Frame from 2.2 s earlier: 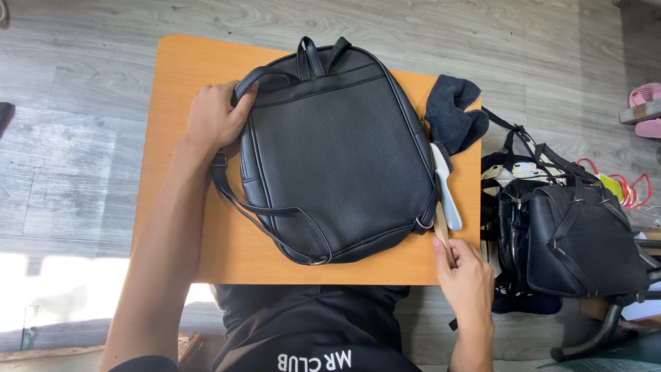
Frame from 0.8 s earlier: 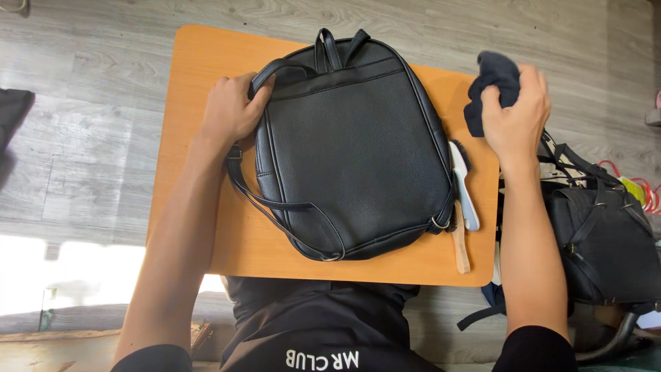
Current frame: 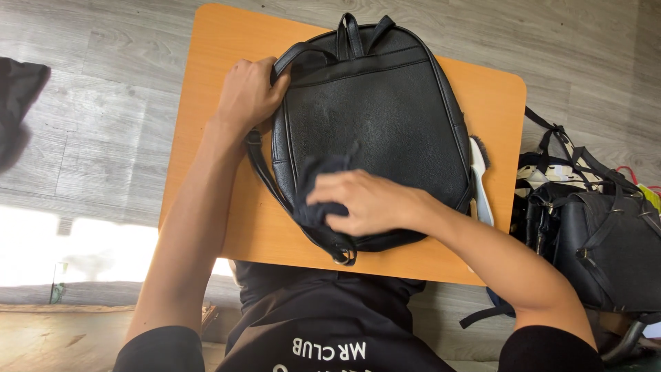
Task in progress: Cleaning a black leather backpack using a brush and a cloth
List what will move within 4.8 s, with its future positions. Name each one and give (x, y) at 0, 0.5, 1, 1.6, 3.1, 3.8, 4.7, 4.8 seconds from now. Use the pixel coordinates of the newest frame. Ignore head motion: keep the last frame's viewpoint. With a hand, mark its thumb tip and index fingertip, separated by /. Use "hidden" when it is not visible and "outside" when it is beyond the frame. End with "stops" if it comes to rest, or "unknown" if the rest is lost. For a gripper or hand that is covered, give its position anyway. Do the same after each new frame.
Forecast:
dark navy cloth: (320, 188) (315, 79) (339, 204) (430, 187) (411, 95) (415, 93) (332, 86) (334, 82)
right hand: (336, 214)/(313, 206) (310, 101)/(295, 78) (351, 239)/(334, 226) (447, 205)/(428, 196) (385, 124)/(386, 104) (417, 85)/(420, 67) (300, 99)/(310, 89) (304, 96)/(315, 87)

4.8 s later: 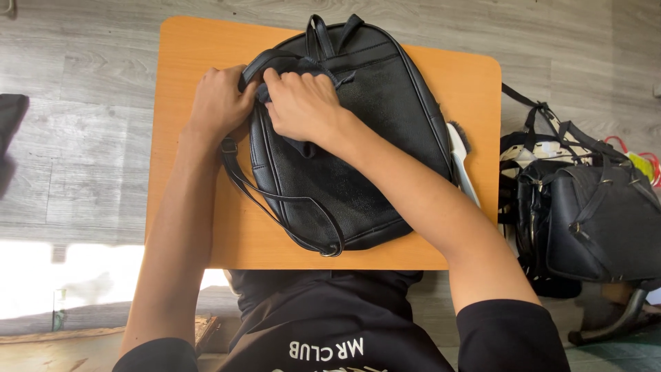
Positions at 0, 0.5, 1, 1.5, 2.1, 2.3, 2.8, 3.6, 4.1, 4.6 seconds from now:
black leather backpack: (349, 138) (344, 142) stops
dark navy cloth: (302, 83) (391, 117) (378, 115) (397, 136) (391, 141) (384, 111) (394, 171) (366, 161) (364, 126) (364, 126)
left hand: (253, 84)/(245, 86) (251, 83)/(244, 91) (311, 103)/(307, 81) (339, 123)/(336, 80) (338, 124)/(337, 82) (339, 122)/(337, 80) (337, 123)/(337, 84) (324, 115)/(333, 82) (321, 138)/(339, 83) (334, 145)/(348, 95)
right hand: (273, 99)/(284, 89) (378, 84)/(394, 80) (365, 88)/(379, 76) (378, 121)/(390, 108) (370, 118)/(382, 109) (361, 96)/(373, 81) (370, 163)/(382, 153) (337, 160)/(348, 150) (298, 203)/(295, 179) (271, 258)/(270, 256)

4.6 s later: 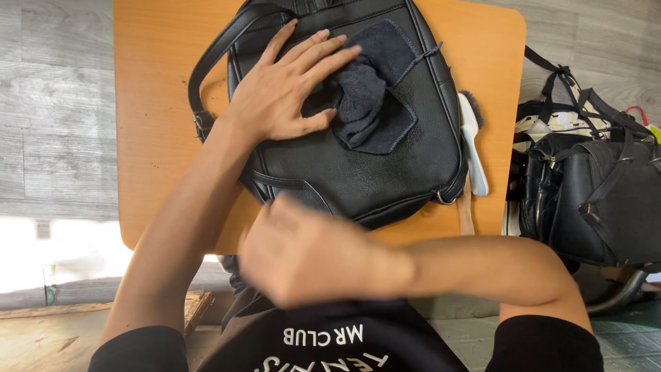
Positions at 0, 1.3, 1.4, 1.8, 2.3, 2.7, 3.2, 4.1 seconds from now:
dark navy cloth: (374, 88) (365, 94) (374, 123) (417, 92) (436, 150) (411, 71) (393, 57) (360, 138)
left hand: (336, 111)/(354, 47) (318, 80)/(334, 39) (318, 78)/(334, 39) (345, 105)/(350, 50) (348, 103)/(350, 42) (349, 105)/(352, 44) (315, 46)/outside (297, 35)/(310, 2)
right hand: (260, 244)/(259, 242) (358, 97)/(344, 73) (367, 131)/(348, 110) (415, 83)/(408, 53) (429, 169)/(425, 144) (413, 57)/(403, 26) (383, 43)/(388, 13) (372, 166)/(347, 164)

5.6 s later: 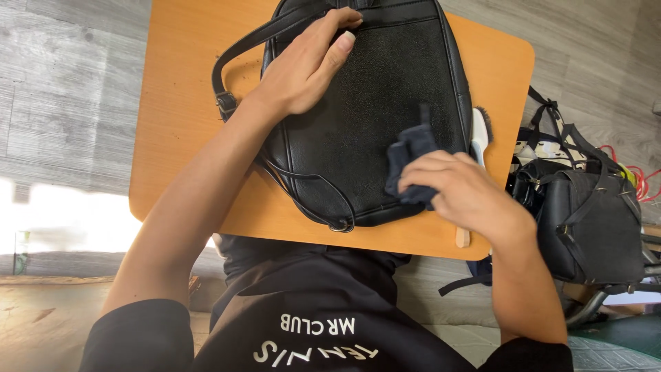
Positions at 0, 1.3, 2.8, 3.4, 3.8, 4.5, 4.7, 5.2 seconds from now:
black leather backpack: (369, 109) (358, 101) (363, 116) (366, 113) (366, 115) (368, 117) (366, 113) (393, 115)
dark navy cloth: (413, 162) (310, 187) (332, 110) (308, 61) (319, 155) (331, 77) (337, 79) (570, 52)
left hand: (346, 40)/(355, 17) (346, 38)/(350, 21) outside outside outside/(294, 1) (299, 10)/(296, 12) (292, 11)/(290, 12) (365, 60)/(367, 21)
right hand: (446, 194)/(405, 191) (336, 203)/(303, 189) (346, 99)/(323, 81) (320, 58)/(294, 42) (315, 143)/(306, 135) (328, 50)/(313, 49) (340, 42)/(314, 20) (590, 35)/outside

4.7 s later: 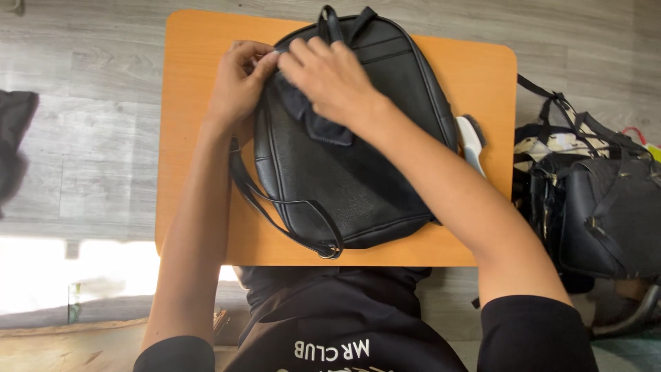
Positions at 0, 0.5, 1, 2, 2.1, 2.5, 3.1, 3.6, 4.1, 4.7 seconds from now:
black leather backpack: (353, 134) (362, 135) (352, 140) (307, 113) (304, 115) (293, 130) (290, 125) (299, 133) (297, 129) (288, 130)
dark navy cloth: (318, 109) (517, 57) (484, 74) stops
small wooden brush: (464, 219) (464, 219) (464, 219) (459, 208) (461, 208) (479, 181) (416, 89) (402, 181) (374, 193) (382, 123)
left hand: (275, 57)/(274, 58) (328, 92)/(325, 61) (392, 252)/(410, 196) (355, 231)/(359, 210) (333, 237)/(351, 225) (274, 239)/(247, 204) (242, 177)/(208, 139) (291, 207)/(268, 166) (287, 174)/(269, 143) (348, 126)/(348, 85)
right hand: (320, 75)/(293, 61) (547, 36)/(638, 10) (483, 187)/(503, 164) (448, 223)/(473, 221) (448, 225)/(467, 223) (460, 196)/(468, 195) (396, 119)/(414, 125) (382, 196)/(394, 203) (371, 205)/(381, 216) (364, 138)/(370, 159)

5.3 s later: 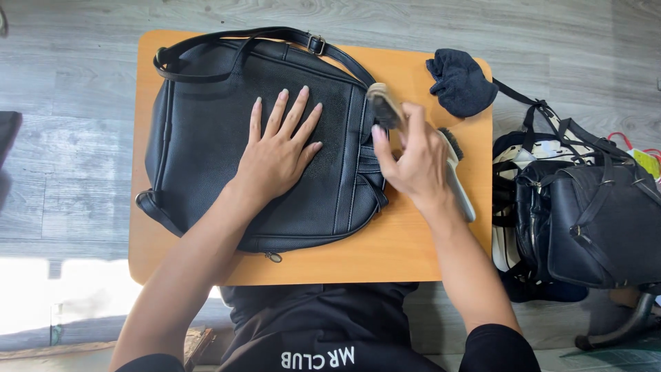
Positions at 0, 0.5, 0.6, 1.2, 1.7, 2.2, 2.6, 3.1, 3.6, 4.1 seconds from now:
small wooden brush: (387, 112) (352, 114) (357, 98) (349, 142) (358, 131) (336, 172) (347, 172) (385, 167) (334, 216) (353, 172)
left hand: (320, 143)/(321, 106) (342, 196)/(339, 194) (388, 261)/(385, 268) (392, 290)/(388, 270) (394, 289)/(401, 269) (397, 273)/(422, 244) (387, 231)/(383, 198) (331, 196)/(341, 175) (309, 236)/(330, 145) (312, 239)/(333, 149)
right hand: (372, 128)/(392, 112) (359, 129)/(359, 104) (366, 119)/(360, 93) (360, 183)/(354, 133) (362, 175)/(366, 124) (346, 212)/(351, 161) (354, 213)/(358, 163) (392, 197)/(395, 158) (358, 241)/(337, 203) (370, 195)/(363, 157)

